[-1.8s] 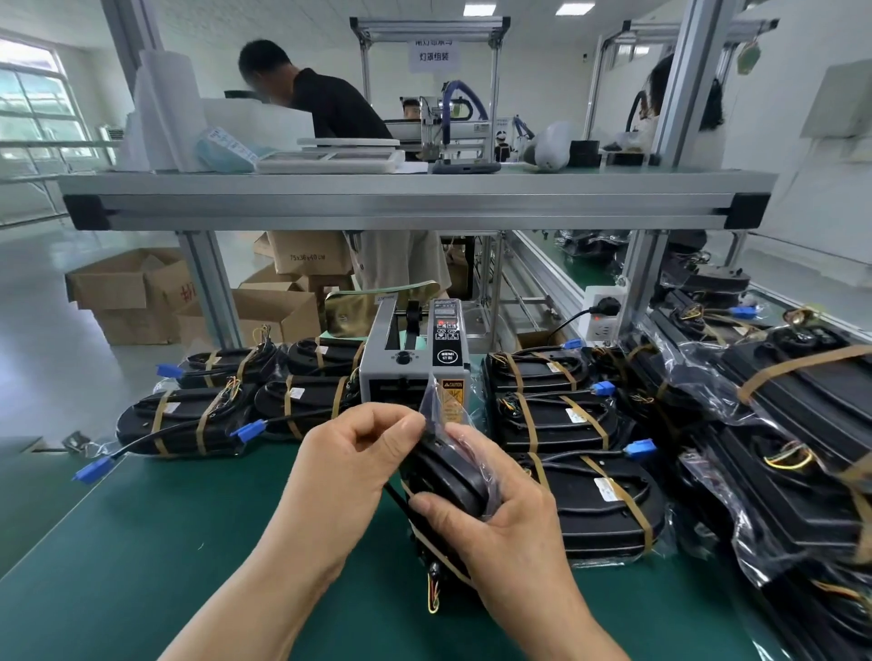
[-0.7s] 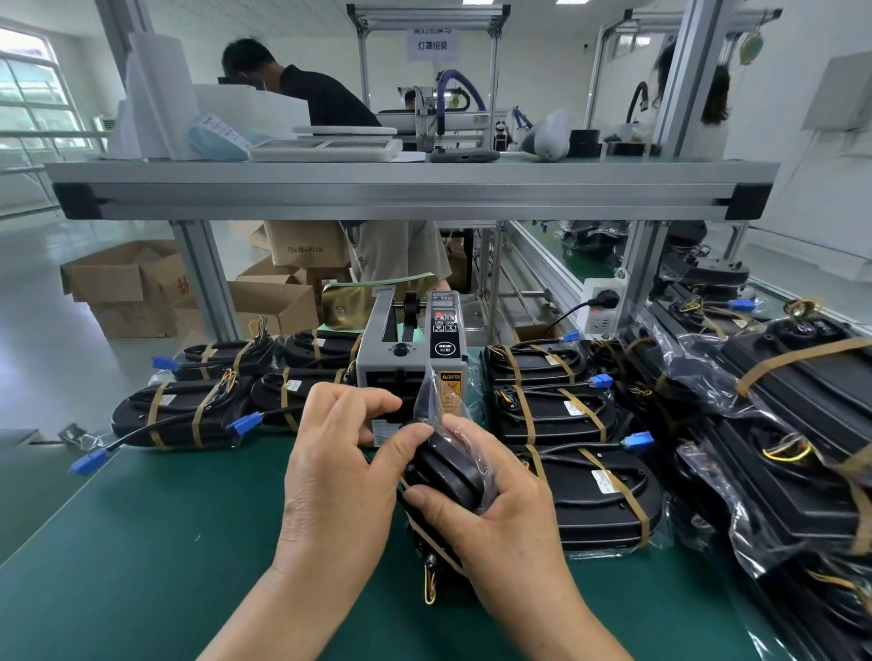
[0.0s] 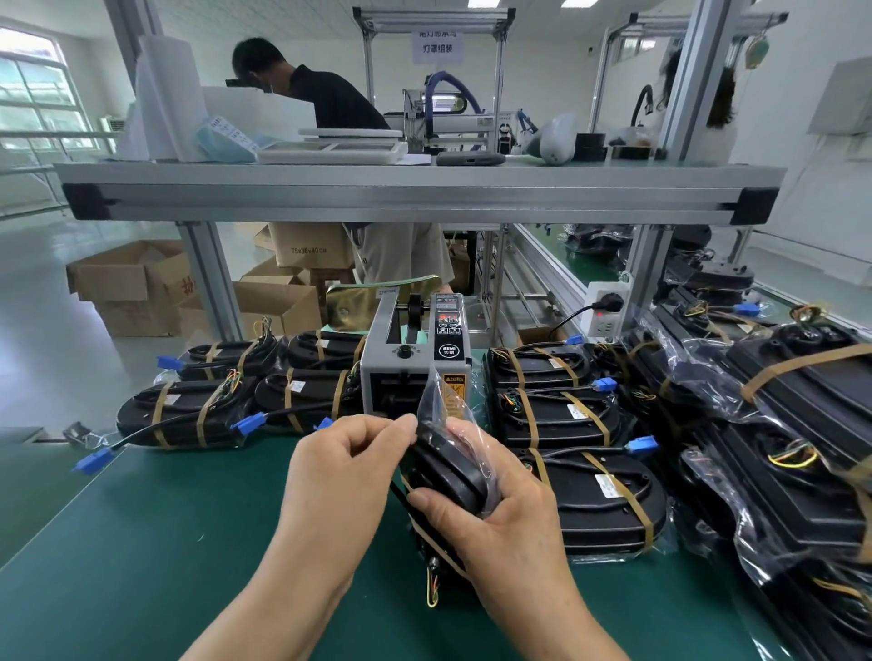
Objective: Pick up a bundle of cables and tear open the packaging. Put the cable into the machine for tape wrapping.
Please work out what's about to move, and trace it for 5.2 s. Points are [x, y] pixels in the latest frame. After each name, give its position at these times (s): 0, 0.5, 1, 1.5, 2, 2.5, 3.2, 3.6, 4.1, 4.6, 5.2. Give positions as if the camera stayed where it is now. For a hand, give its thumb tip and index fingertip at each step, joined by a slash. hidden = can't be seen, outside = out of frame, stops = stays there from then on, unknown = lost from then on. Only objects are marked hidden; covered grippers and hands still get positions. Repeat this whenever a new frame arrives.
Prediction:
black lamp unit with cable, tan straps and plastic film: [447, 496] [448, 495] [447, 496] [448, 497] [448, 497] [446, 498] [444, 533] [471, 533] [477, 542] [491, 517] [485, 522]
left hand: [408, 414]/[421, 429] [428, 420]/[429, 437] [436, 410]/[421, 438] [428, 422]/[432, 440] [431, 424]/[425, 434] [435, 424]/[421, 431] [435, 534]/[427, 438] [476, 542]/[465, 457] [373, 419]/[402, 420] [402, 412]/[413, 417] [398, 390]/[397, 393]
right hand: [410, 505]/[439, 428] [405, 506]/[436, 428] [406, 507]/[436, 426] [408, 506]/[438, 428] [405, 506]/[437, 428] [402, 509]/[434, 429] [469, 548]/[480, 446] [522, 569]/[495, 481] [499, 621]/[508, 524] [502, 578]/[521, 518] [485, 576]/[521, 514]

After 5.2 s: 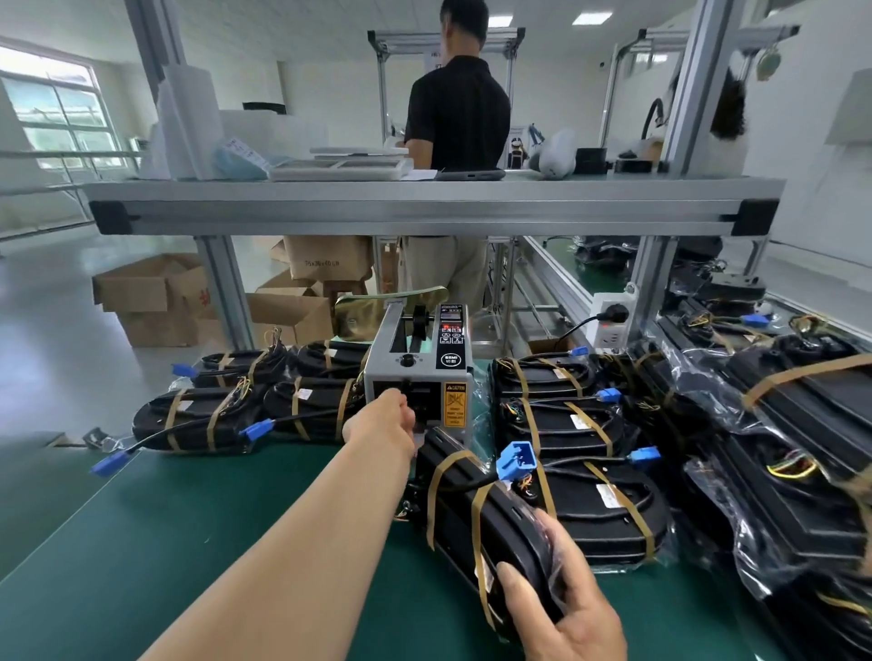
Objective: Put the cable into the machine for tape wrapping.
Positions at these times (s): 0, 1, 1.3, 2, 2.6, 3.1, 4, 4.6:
black lamp unit with cable, tan straps and plastic film: [481, 529] [461, 542] [465, 546] [459, 549] [453, 548] [445, 536] [472, 533] [474, 534]
left hand: [401, 398]/[399, 401] [479, 507]/[481, 514] [475, 496]/[479, 507] [462, 501]/[468, 509] [463, 497]/[441, 503] [478, 516]/[435, 514] [404, 401]/[410, 411] [398, 401]/[390, 407]
right hand: [481, 584]/[516, 522] [460, 577]/[476, 513] [460, 586]/[476, 513] [452, 574]/[474, 523] [450, 581]/[466, 520] [449, 583]/[465, 519] [442, 457]/[455, 479] [437, 459]/[438, 466]

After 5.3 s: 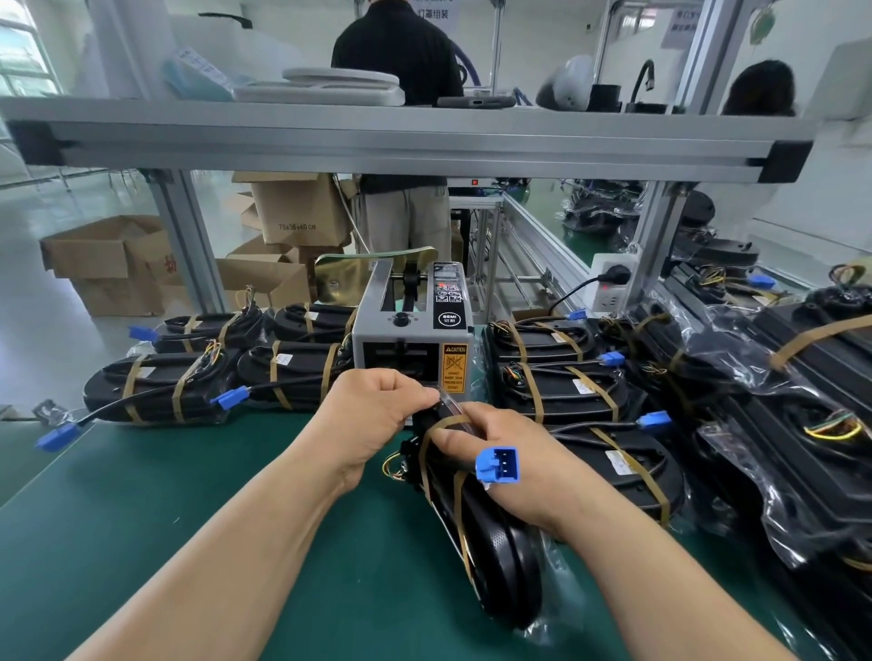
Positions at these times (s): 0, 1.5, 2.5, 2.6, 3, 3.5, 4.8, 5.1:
black lamp unit with cable, tan straps and plastic film: [474, 512] [511, 545] [516, 523] [513, 529] [507, 530] [504, 532] [512, 531] [520, 536]
left hand: [435, 391]/[425, 407] [394, 372]/[403, 383] [470, 448]/[464, 458] [482, 449]/[476, 467] [488, 439]/[486, 463] [484, 450]/[484, 466] [511, 457]/[459, 418] [463, 430]/[450, 420]
right hand: [429, 427]/[427, 431] [417, 456]/[451, 456] [514, 485]/[497, 406] [531, 439]/[493, 423] [572, 427]/[500, 450] [555, 420]/[494, 468] [584, 440]/[498, 471] [605, 446]/[515, 438]

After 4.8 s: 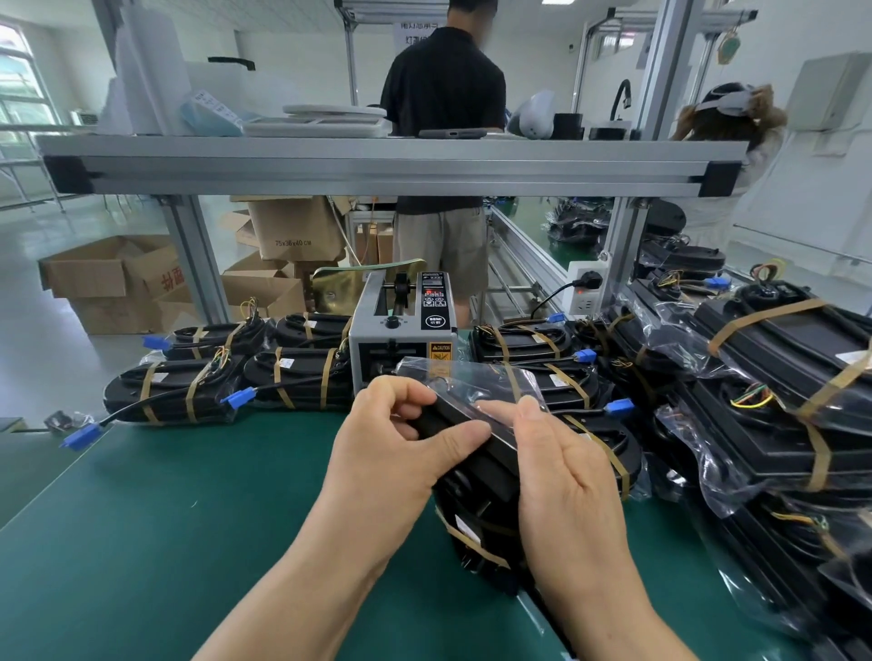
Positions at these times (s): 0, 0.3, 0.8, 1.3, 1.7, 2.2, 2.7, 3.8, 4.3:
black lamp unit with cable, tan straps and plastic film: [480, 480] [486, 484] [460, 463] [442, 489] [451, 489] [463, 481] [458, 479] [454, 494] [456, 496]
left hand: [480, 424]/[438, 395] [443, 406]/[430, 397] [452, 476]/[440, 407] [451, 515]/[455, 417] [460, 525]/[462, 428] [398, 376]/[395, 374] [392, 366]/[400, 372] [488, 471]/[479, 487] [478, 485]/[463, 502]
right hand: [532, 403]/[466, 430] [548, 406]/[479, 405] [552, 422]/[515, 407] [503, 474]/[495, 436] [511, 446]/[504, 456] [534, 453]/[532, 464] [515, 462]/[516, 470] [502, 458]/[499, 480] [500, 465]/[496, 485]

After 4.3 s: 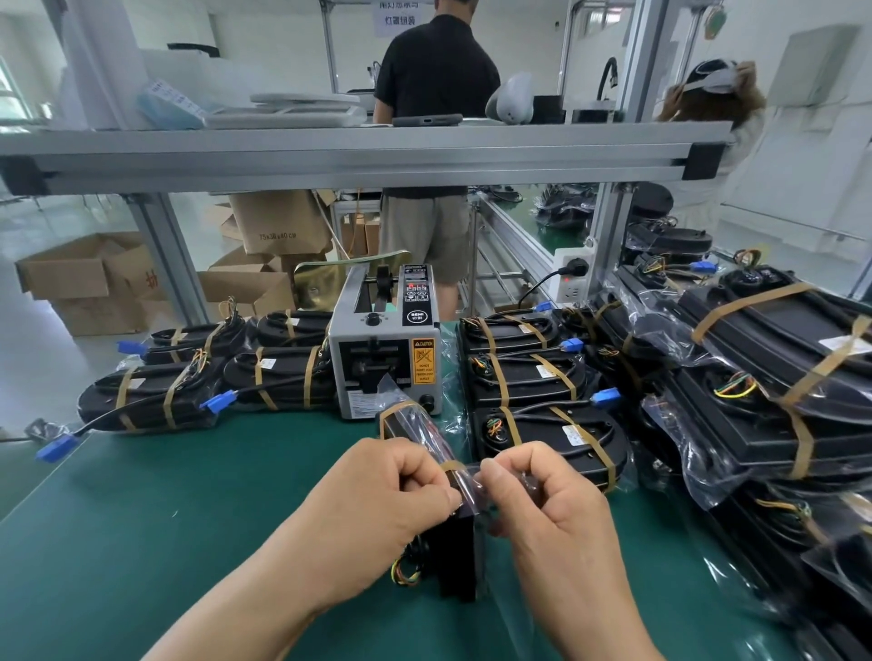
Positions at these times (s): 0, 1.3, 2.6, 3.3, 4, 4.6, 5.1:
left hand: [459, 489]/[443, 507] [455, 493]/[443, 511] [453, 500]/[437, 501] [427, 492]/[450, 472] [451, 496]/[457, 497] [434, 496]/[431, 510] [446, 486]/[441, 489]

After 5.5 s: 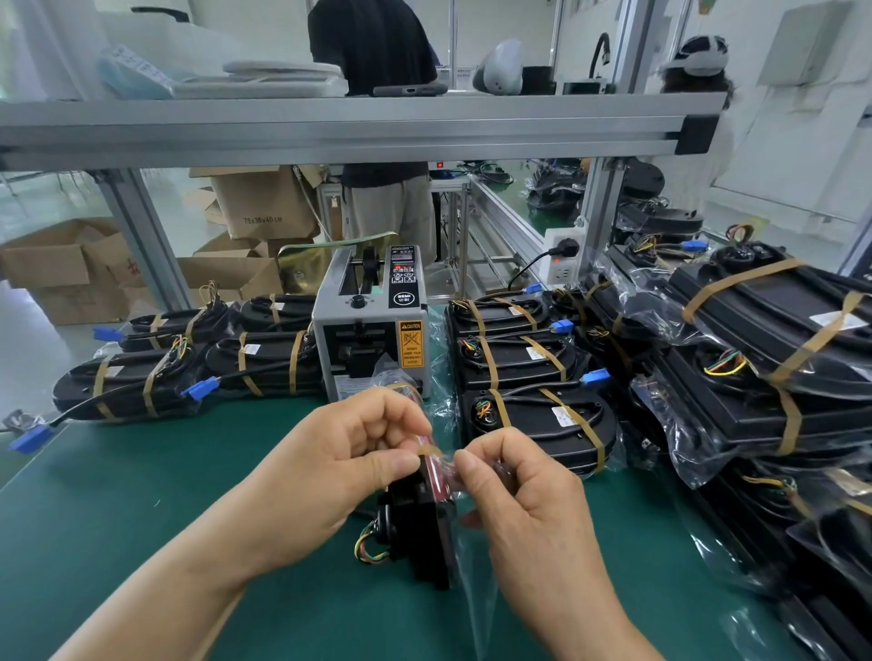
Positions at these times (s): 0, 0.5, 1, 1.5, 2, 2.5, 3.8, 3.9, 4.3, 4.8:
black lamp unit with cable, tan straps and plastic film: [416, 491] [417, 496] [415, 498] [411, 493] [406, 494] [409, 485] [410, 476] [413, 475] [423, 469] [425, 469]
left hand: [418, 462]/[433, 444] [429, 481]/[439, 458] [425, 475]/[435, 449] [418, 491]/[426, 461] [417, 459]/[420, 446] [414, 469]/[422, 442] [419, 452]/[407, 424] [419, 451]/[407, 423] [343, 365]/[353, 368] [363, 343]/[369, 353]
right hand: [455, 454]/[457, 480] [452, 455]/[453, 479] [449, 456]/[449, 477] [447, 456]/[444, 480] [415, 472]/[439, 478] [419, 482]/[440, 458] [398, 371]/[391, 379] [399, 370]/[403, 380] [424, 373]/[427, 390] [419, 372]/[424, 389]

